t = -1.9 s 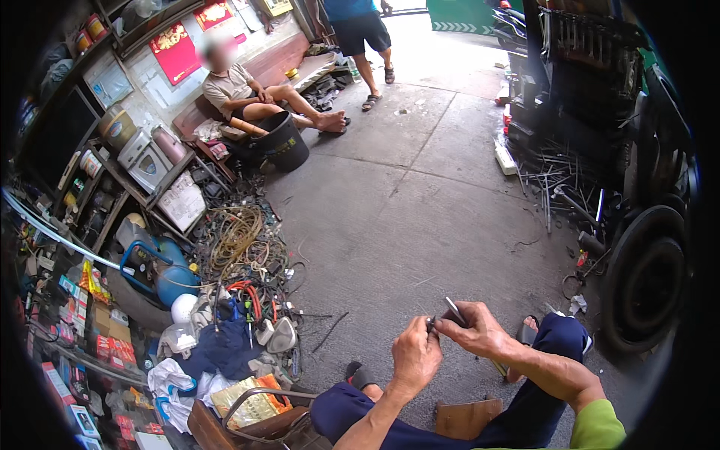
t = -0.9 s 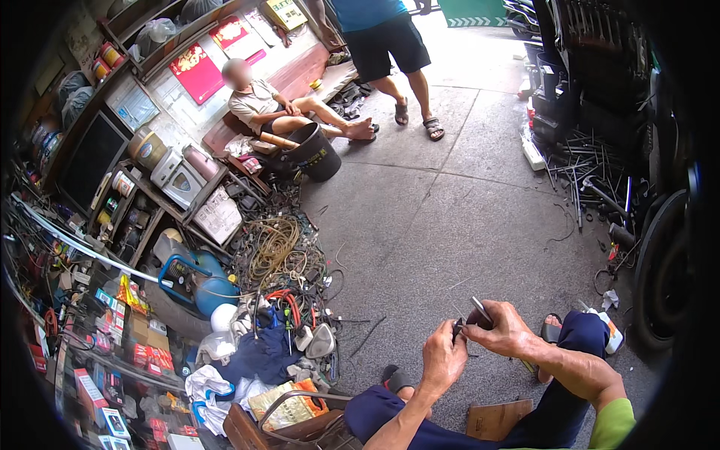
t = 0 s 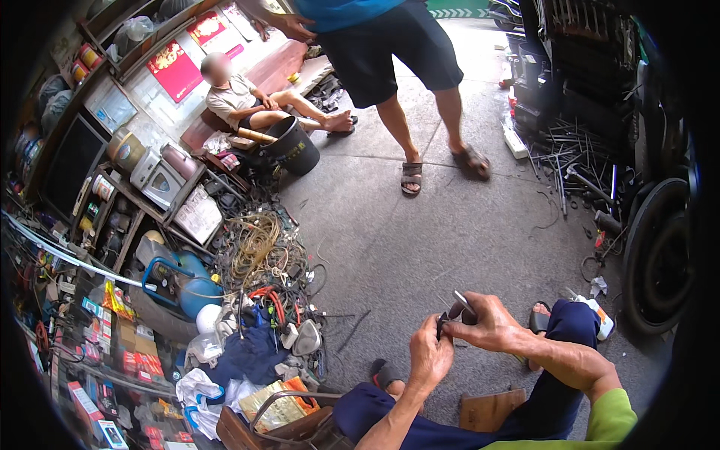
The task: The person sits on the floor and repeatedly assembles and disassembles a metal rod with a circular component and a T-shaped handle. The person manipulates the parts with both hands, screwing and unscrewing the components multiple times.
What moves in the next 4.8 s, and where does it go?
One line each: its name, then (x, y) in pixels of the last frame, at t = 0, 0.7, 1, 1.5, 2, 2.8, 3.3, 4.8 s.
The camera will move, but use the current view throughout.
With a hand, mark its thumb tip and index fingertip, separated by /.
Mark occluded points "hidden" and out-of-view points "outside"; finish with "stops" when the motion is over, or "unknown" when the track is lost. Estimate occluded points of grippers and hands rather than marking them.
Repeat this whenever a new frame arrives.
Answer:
metal T-handle socket wrench: (467, 306) (464, 306) (464, 309) (463, 310) (481, 286) (473, 296) (461, 314) (459, 311)
left hand: (447, 328)/(447, 319) (444, 324)/(444, 327) (448, 325)/(446, 326) (445, 328)/(446, 325) (425, 315)/(434, 312) (450, 325)/(453, 315) (445, 329)/(448, 313) (446, 328)/(446, 317)
right hand: (445, 323)/(459, 322) (445, 322)/(458, 321) (446, 321)/(460, 320) (448, 326)/(462, 322) (460, 294)/(471, 301) (453, 306)/(469, 311) (449, 328)/(463, 323) (442, 321)/(462, 320)

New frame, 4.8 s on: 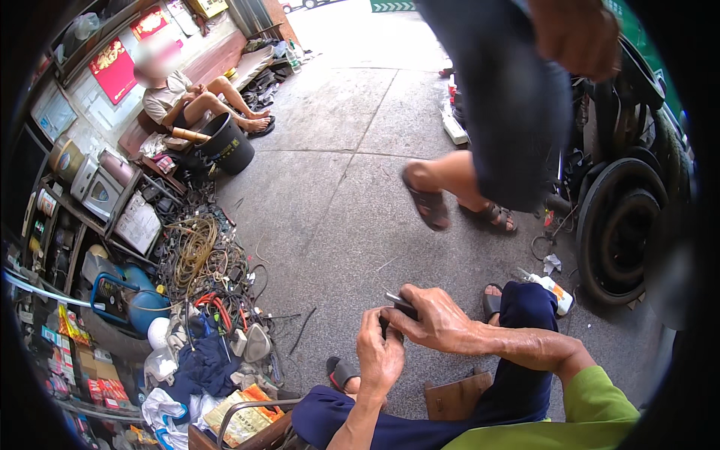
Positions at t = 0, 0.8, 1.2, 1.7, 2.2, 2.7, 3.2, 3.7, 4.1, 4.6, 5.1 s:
black round horn with bracket: (386, 324) (374, 316) (365, 318) (376, 313) (381, 314) (385, 316) (386, 316) (387, 316) (377, 324) (359, 341) (353, 340)
metal T-handle socket wrench: (403, 305) (403, 314) (402, 318) (404, 314) (410, 302) (408, 294) (408, 303) (409, 302) (432, 309) (435, 313) (434, 325)
left hand: (392, 323)/(391, 312) (378, 316)/(379, 309) (369, 312)/(371, 307) (378, 314)/(375, 304) (386, 316)/(384, 305) (388, 316)/(386, 308) (386, 320)/(387, 309) (388, 317)/(387, 307) (380, 316)/(384, 313) (354, 321)/(362, 321) (333, 315)/(344, 317)
right hand: (385, 318)/(407, 313) (391, 323)/(386, 305) (397, 328)/(386, 315) (398, 323)/(391, 311) (389, 310)/(398, 306) (392, 294)/(398, 306) (389, 324)/(396, 315) (391, 313)/(402, 315) (401, 285)/(404, 299) (419, 286)/(421, 297) (428, 315)/(425, 331)

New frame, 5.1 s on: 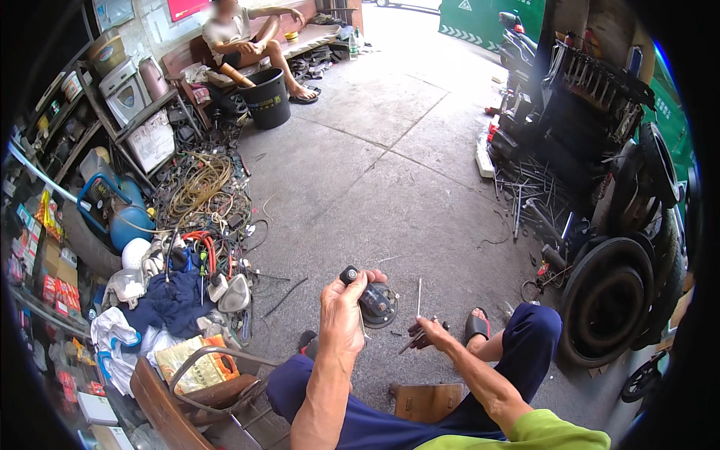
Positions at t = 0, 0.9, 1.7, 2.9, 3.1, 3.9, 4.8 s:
black round horn with bracket: (374, 301) (381, 297) (398, 298) (388, 298) (391, 298) (379, 279) (376, 278)
metal T-handle socket wrench: (419, 326) (512, 229) (510, 254) (498, 259) (495, 262) (494, 261) (492, 268)
left hand: (362, 272)/(372, 277) (371, 266)/(379, 268) (397, 276)/(402, 284) (390, 272)/(394, 279) (392, 269)/(395, 275) (382, 271)/(381, 272) (378, 273)/(376, 277)
right hand: (417, 315)/(408, 330) (499, 224)/(494, 226) (548, 239)/(526, 243) (517, 259)/(507, 250) (508, 264)/(502, 254) (527, 255)/(511, 252) (517, 269)/(506, 258)

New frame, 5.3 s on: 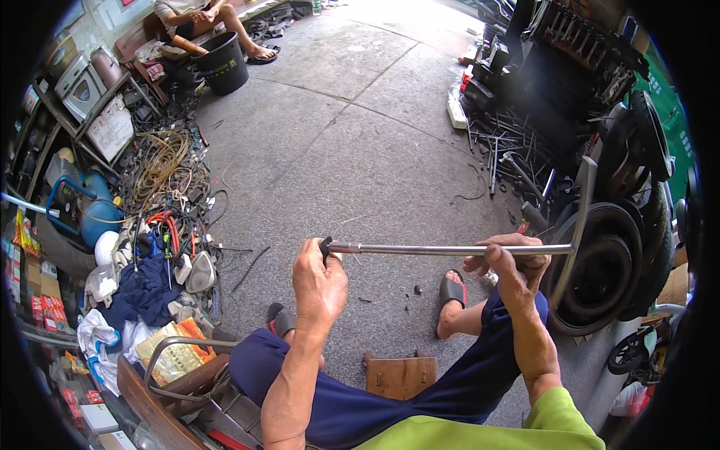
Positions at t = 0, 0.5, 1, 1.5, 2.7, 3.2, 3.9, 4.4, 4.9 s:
black round horn with bracket: (330, 252) (338, 256) (331, 254) (328, 252) (337, 252) (337, 253) (345, 262) (343, 264) (349, 263)
metal T-handle socket wrench: (464, 251) (466, 234) (462, 242) (454, 235) (459, 234) (458, 232) (459, 233) (459, 229) (469, 235)
left hand: (332, 253)/(332, 255) (343, 252)/(347, 258) (336, 249)/(339, 251) (331, 248)/(335, 253) (337, 247)/(343, 252) (336, 248)/(342, 252) (345, 250)/(351, 254) (341, 250)/(347, 255) (349, 250)/(356, 256)
right hand: (487, 248)/(480, 242) (490, 237)/(472, 204) (480, 232)/(470, 235) (464, 235)/(454, 215) (470, 222)/(464, 227) (463, 232)/(455, 211) (463, 234)/(454, 219) (458, 230)/(444, 212) (454, 237)/(454, 228)

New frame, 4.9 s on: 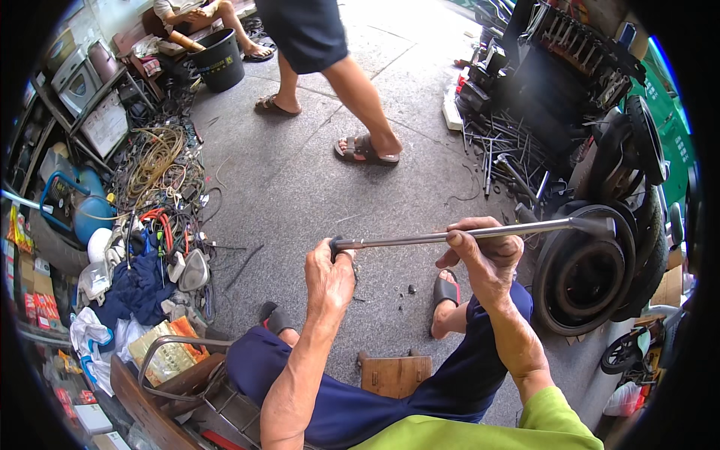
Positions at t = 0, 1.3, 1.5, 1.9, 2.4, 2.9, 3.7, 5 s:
black round horn with bracket: (345, 261) (364, 289) (367, 292) (371, 304) (356, 295) (391, 349) (364, 369) (344, 363)
metal T-handle socket wrench: (467, 234) (474, 232) (477, 236) (476, 246) (489, 286) (509, 261) (497, 337) (439, 338)
left hand: (345, 249)/(352, 254) (363, 257)/(372, 266) (367, 263)/(374, 272) (376, 273)/(382, 283) (368, 282)/(360, 289) (408, 326)/(410, 334) (394, 353)/(383, 362) (357, 358)/(347, 354)
right hand: (453, 235)/(452, 226) (446, 240)/(437, 218) (443, 243)/(439, 230) (456, 256)/(445, 243) (503, 301)/(460, 316) (545, 257)/(476, 238) (480, 345)/(470, 310) (450, 329)/(471, 318)

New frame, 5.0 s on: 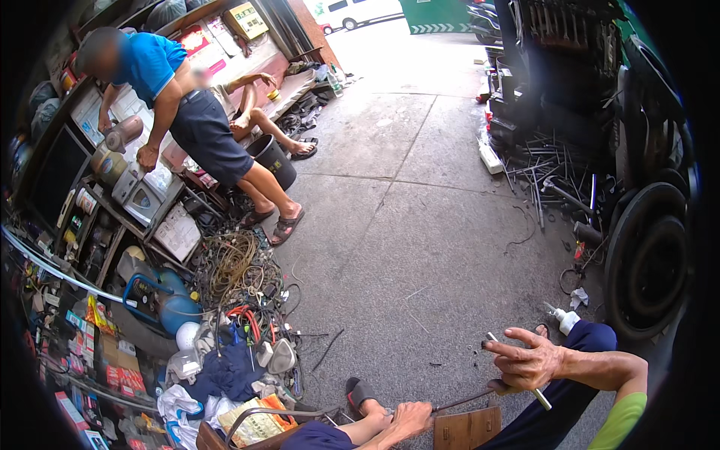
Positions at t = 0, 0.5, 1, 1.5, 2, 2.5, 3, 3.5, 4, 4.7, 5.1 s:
black round horn with bracket: (419, 423) (360, 394) (349, 382) (354, 377) (383, 390) (414, 362) (388, 338) (411, 351) (410, 346) (427, 328) (430, 329)
metal T-handle socket wrench: (484, 394) (473, 401) (445, 385) (447, 373) (464, 376) (486, 300) (480, 303) (485, 297) (507, 318) (461, 343) (469, 331)
small silver open-end spanner: hidden hidden hidden hidden hidden (424, 360) (418, 368) (411, 378) (399, 352) (423, 321) hidden
left hand: (430, 417)/(422, 415) (398, 396)/(394, 395) (369, 374)/(365, 369) (372, 362)/(369, 360) (401, 373)/(390, 374) (413, 346)/(416, 347) (405, 319)/(399, 330) (424, 329)/(428, 342) (398, 316)/(410, 324) (437, 319)/(437, 315) (434, 330)/(426, 323)
right hand: (494, 384)/(514, 370) (510, 394)/(512, 391) (483, 379)/(487, 376) (490, 369)/(492, 367) (484, 394)/(495, 342) (521, 267)/(486, 286) (520, 262)/(511, 287) (535, 250)/(513, 281) (525, 265)/(515, 293) (441, 326)/(437, 332) (442, 332)/(443, 324)

